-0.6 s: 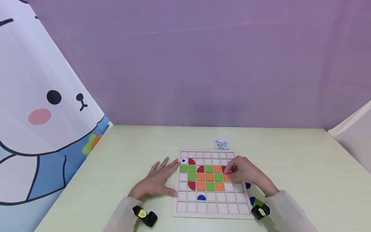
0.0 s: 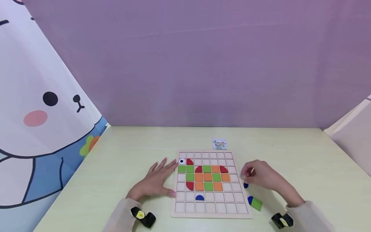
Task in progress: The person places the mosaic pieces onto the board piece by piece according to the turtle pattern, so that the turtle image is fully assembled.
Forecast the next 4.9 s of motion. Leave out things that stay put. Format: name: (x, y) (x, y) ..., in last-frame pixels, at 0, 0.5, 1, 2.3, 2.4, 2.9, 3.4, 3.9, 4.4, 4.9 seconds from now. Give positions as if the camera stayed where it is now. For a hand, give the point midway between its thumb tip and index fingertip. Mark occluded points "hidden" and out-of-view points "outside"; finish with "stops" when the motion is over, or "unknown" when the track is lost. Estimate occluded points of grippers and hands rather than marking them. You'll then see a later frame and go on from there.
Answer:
green square tile: (257, 204) (257, 204) (256, 200) (236, 183) (235, 183) (228, 185) stops
right hand: (242, 180) (251, 196) (255, 202) (236, 182) (232, 182) (226, 184) (225, 186) (225, 185) (232, 187) (245, 195)

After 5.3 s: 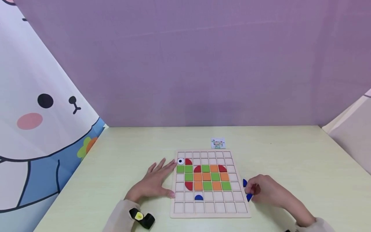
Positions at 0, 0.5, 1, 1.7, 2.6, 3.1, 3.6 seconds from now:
blue semicircle tile: (249, 197) (250, 199) (255, 205) (251, 198) (246, 192) (230, 193) (228, 196)
right hand: (250, 199) (250, 201) (249, 200) (252, 200) (244, 195) (229, 196) (225, 198)

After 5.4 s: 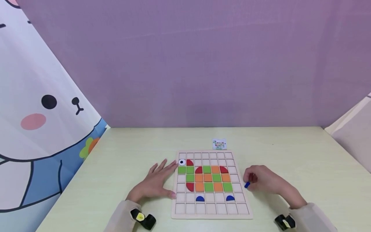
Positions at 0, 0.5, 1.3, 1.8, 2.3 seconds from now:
blue semicircle tile: (247, 185) (246, 182) (236, 177) stops
right hand: (246, 187) (244, 184) (235, 177) stops

